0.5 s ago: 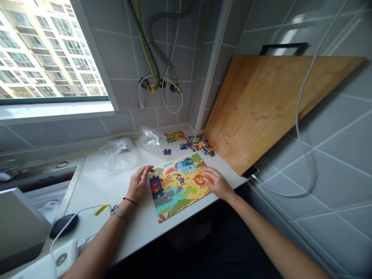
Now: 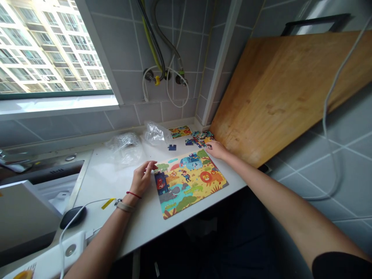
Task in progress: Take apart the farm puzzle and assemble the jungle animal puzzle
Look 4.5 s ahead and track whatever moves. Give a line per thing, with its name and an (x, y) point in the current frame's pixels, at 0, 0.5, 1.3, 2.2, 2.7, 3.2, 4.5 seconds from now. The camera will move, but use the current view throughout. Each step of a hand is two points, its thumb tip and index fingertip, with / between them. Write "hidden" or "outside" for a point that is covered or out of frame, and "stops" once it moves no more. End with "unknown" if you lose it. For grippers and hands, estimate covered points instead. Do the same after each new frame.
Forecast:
multicolored puzzle piece with blue edges: hidden hidden (205, 143) (175, 169) (172, 171) (175, 169) (180, 169)
left hand: (153, 162)/(157, 163) (155, 164)/(159, 165) (155, 164)/(158, 165) (156, 165)/(159, 166) (164, 173)/(165, 167) (168, 189)/(168, 167) (162, 172)/(164, 169)
right hand: (206, 149)/(203, 146) (201, 148)/(201, 145) (206, 146)/(208, 147) (179, 169)/(180, 169) (177, 177)/(172, 168) (181, 172)/(175, 169) (220, 159)/(219, 154)

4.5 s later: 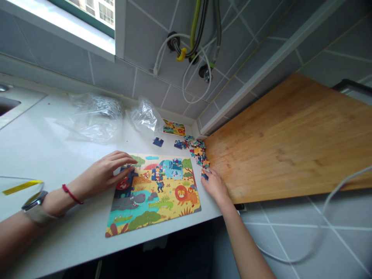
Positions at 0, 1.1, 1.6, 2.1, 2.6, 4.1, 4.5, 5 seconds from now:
orange and blue animal puzzle piece: (206, 170) (170, 190) (158, 192) (158, 192) (158, 192) hidden hidden hidden
blue and red patterned puzzle piece: (205, 177) (204, 177) (201, 179) (207, 178) (203, 177) (164, 191) (163, 185) (164, 185)
left hand: (133, 171)/(138, 167) (134, 170)/(139, 169) (135, 172)/(140, 171) (136, 174)/(142, 173) (138, 178)/(144, 176) (149, 220)/(163, 200) (151, 212)/(161, 194) (151, 209)/(161, 193)
right hand: (204, 177)/(204, 171) (172, 197)/(166, 178) (195, 182)/(197, 174) (203, 180)/(207, 177) (201, 177)/(203, 173) (168, 215)/(160, 201) (167, 217)/(159, 201) (167, 210)/(161, 195)

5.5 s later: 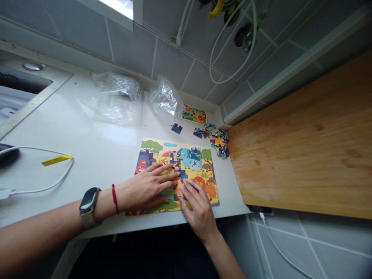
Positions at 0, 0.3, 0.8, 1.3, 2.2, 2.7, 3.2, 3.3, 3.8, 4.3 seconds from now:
blue and green puzzle piece: hidden hidden hidden hidden hidden (220, 143) (221, 145) (226, 151) (237, 184) (235, 195)
left hand: (169, 199)/(178, 185) (169, 188)/(175, 178) (166, 177)/(170, 174) (167, 179)/(172, 176) (212, 159)/(213, 156) (219, 147)/(221, 142) (229, 146)/(222, 143) (234, 154)/(224, 150) (243, 192)/(227, 184) (251, 232)/(234, 220)
right hand: (184, 198)/(179, 187) (184, 197)/(180, 189) (192, 195)/(186, 190) (222, 213)/(215, 209) (240, 203)/(233, 200) (228, 196)/(223, 193) (229, 196)/(223, 196) (229, 196)/(223, 195) (240, 196)/(232, 193) (241, 192)/(233, 189)

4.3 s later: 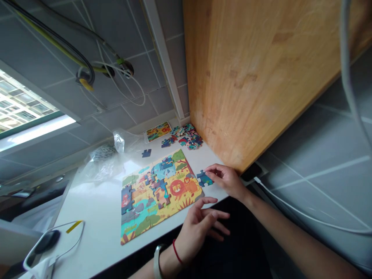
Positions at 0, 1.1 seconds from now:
blue and green puzzle piece: (204, 178) (200, 170)
left hand: (218, 209)/(216, 203) (226, 278)/(223, 277)

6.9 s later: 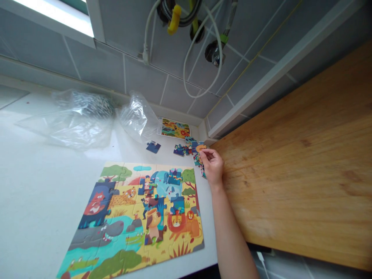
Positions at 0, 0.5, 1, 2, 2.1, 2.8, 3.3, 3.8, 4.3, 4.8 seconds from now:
navy puzzle piece with orange patch: (201, 149) (197, 154) (176, 205) (153, 179) (154, 181) (155, 175) (157, 174) (152, 175) stops
yellow and blue puzzle piece: hidden hidden hidden hidden hidden hidden hidden hidden (219, 165) (230, 166)
right hand: (200, 151)/(202, 149) (194, 155)/(201, 155) (176, 216)/(184, 208) (155, 178)/(157, 180) (154, 182)/(158, 184) (168, 168)/(172, 176) (225, 164)/(218, 164) (200, 167)/(205, 159) (217, 162)/(215, 159) (229, 165)/(226, 158)

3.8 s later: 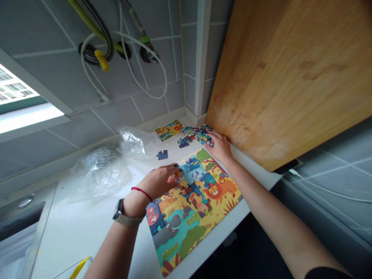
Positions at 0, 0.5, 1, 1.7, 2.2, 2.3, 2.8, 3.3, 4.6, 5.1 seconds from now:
yellow and blue puzzle piece: hidden (218, 131) (227, 125) (208, 134) hidden hidden hidden hidden hidden hidden
dark blue puzzle piece: hidden hidden hidden hidden (203, 130) (194, 144) (183, 168) stops
left hand: (179, 183)/(181, 173) (177, 180)/(181, 170) (178, 182)/(180, 170) (177, 179)/(179, 167) (175, 170)/(174, 160) (172, 169)/(174, 162) (172, 168)/(175, 165) (175, 172)/(174, 163) (177, 175)/(179, 164) (175, 171)/(178, 162)
right hand: (207, 143)/(207, 134) (215, 130)/(213, 129) (224, 126)/(220, 122) (205, 134)/(208, 129) (204, 129)/(205, 126) (194, 141)/(194, 135) (186, 175)/(181, 166) (184, 180)/(180, 178) (183, 179)/(178, 179) (188, 185)/(181, 178)

